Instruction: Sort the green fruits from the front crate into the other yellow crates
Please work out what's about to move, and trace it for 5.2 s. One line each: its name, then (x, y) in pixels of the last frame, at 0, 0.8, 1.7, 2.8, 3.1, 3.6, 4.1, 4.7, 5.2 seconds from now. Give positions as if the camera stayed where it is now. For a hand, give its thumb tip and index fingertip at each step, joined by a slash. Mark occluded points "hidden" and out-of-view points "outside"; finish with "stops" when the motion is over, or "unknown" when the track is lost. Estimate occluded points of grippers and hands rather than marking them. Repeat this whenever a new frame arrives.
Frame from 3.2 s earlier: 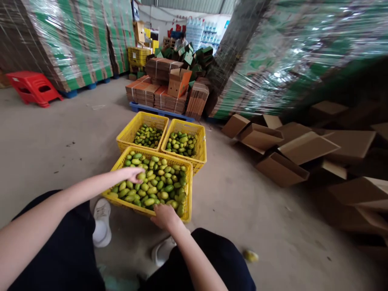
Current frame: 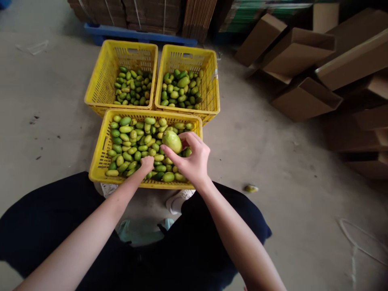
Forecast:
plump green mango: (172, 141) (171, 137) (155, 141) (146, 127) (147, 117) (149, 115) (137, 134) (148, 143) (141, 123)
light green oval mango: hidden (151, 119) (130, 146) (127, 127) (119, 112) (129, 112) (127, 123) (124, 132) (115, 125)
right hand: (162, 144)/(175, 146) (165, 141)/(177, 152) (147, 148)/(148, 125) (147, 111)/(145, 125) (141, 119)/(147, 109) (138, 125)/(148, 103) (129, 133)/(138, 120) (150, 136)/(156, 130) (123, 116)/(144, 114)

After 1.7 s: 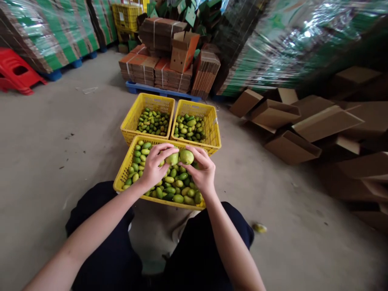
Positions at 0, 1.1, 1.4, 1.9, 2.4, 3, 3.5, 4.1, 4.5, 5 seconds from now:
plump green mango: (187, 157) (180, 149) (182, 142) (186, 141) (176, 151) (180, 158) (178, 145) (170, 145) (188, 144) (181, 145)
light green oval mango: (172, 158) (168, 147) (167, 137) (173, 138) (166, 144) (160, 151) (155, 145) (161, 136) (168, 136) (169, 142)
left hand: (171, 157)/(178, 150) (166, 136)/(173, 146) (169, 139)/(169, 128) (173, 146)/(171, 133) unknown
right hand: (181, 160)/(183, 147) (184, 139)/(177, 147) (180, 143)/(181, 138) (179, 146)/(185, 135) (173, 149)/(176, 143) (184, 153)/(185, 151) (170, 140)/(179, 141) (163, 142)/(169, 139) (182, 146)/(185, 136) (175, 147)/(181, 140)

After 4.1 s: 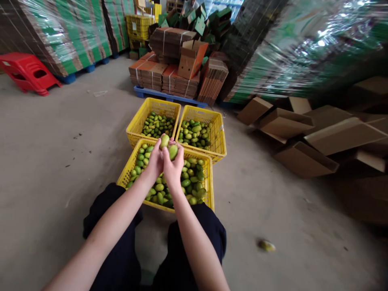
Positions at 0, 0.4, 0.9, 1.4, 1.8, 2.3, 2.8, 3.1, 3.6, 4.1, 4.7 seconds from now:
plump green mango: (173, 151) (191, 151) (183, 152) (184, 155) (186, 157) (186, 153) (182, 155) (180, 154) (178, 161) (185, 160) (182, 160)
light green oval mango: (164, 141) (171, 142) (172, 148) (170, 144) (172, 149) (171, 147) (169, 152) (167, 147) (163, 152) stops
left hand: (160, 140)/(169, 136) (176, 147)/(172, 136) (173, 152)/(175, 142) (173, 147)/(171, 136) (169, 144)/(173, 148) (171, 152)/(173, 137) (169, 160)/(169, 144) (165, 153)/(168, 138) (167, 139)/(168, 146) (166, 138)/(168, 143) (164, 141)/(165, 146)
right hand: (166, 148)/(172, 145) (185, 153)/(188, 143) (178, 154)/(184, 147) (183, 150)/(187, 149) (187, 148)/(183, 149) (191, 148)/(187, 147) (186, 156)/(183, 148) (186, 152)/(184, 146) (179, 148)/(182, 151) (187, 146)/(187, 150) (184, 147)/(184, 152)

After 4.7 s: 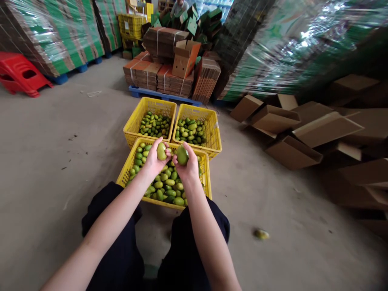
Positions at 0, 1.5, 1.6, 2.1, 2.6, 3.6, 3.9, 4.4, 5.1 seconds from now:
plump green mango: (181, 155) (179, 153) (179, 154) (188, 145) (182, 146) (180, 149) (180, 149) (181, 150) (176, 155)
light green oval mango: (161, 151) (159, 151) (159, 150) (163, 141) (168, 145) (163, 145) (163, 145) (165, 146) (159, 152)
left hand: (163, 138)/(164, 143) (155, 142)/(161, 142) (157, 143)/(161, 141) (164, 144)/(164, 137) (172, 152)/(167, 138) (155, 139)/(160, 131) (154, 139)/(159, 128) (156, 139)/(160, 135) (154, 138)/(154, 147)
right hand: (183, 143)/(183, 147) (182, 149)/(179, 147) (181, 149)/(177, 147) (183, 144)/(185, 145) (177, 151)/(180, 141) (188, 144)/(185, 138) (188, 145)/(186, 138) (187, 145)/(187, 139) (183, 141)/(179, 146)

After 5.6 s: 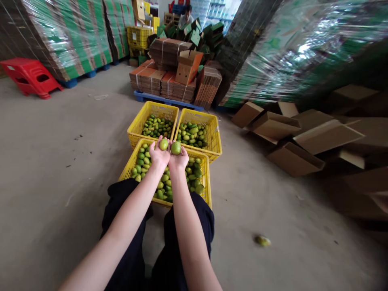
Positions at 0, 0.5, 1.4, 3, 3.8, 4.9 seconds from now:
plump green mango: (176, 148) (185, 154) (190, 193) hidden hidden hidden
left hand: (154, 141)/(161, 134) (164, 146)/(170, 144) unknown
right hand: (181, 146)/(179, 142) (189, 147)/(188, 147) (187, 187)/(188, 187) (189, 192)/(188, 189) (165, 187)/(168, 181) (173, 184)/(172, 180)

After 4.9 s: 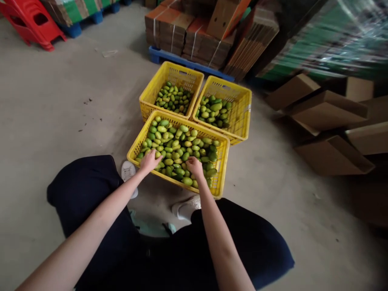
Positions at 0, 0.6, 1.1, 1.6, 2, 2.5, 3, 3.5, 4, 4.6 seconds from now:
yellow-green mango: hidden hidden hidden hidden (158, 150) (198, 130) (208, 125) (203, 133) (207, 122) (199, 126)
round yellow-green mango: hidden hidden hidden hidden (175, 152) (214, 135) (225, 132) (221, 137) (230, 130) (222, 132)
left hand: (162, 155)/(158, 153) (161, 155)/(157, 152) (162, 154)/(157, 152) (163, 154)/(157, 152) (158, 140)/(162, 146) (201, 137)/(199, 123) (210, 134)/(210, 121) (210, 124)/(207, 130) (207, 123)/(208, 110) (205, 108)/(208, 120)
right hand: (185, 163)/(184, 160) (175, 165)/(173, 162) (169, 163)/(169, 160) (167, 165)/(169, 159) (171, 150)/(175, 148) (211, 139)/(220, 129) (216, 139)/(230, 127) (233, 128)/(226, 131) (230, 131)/(233, 125) (236, 115)/(219, 124)

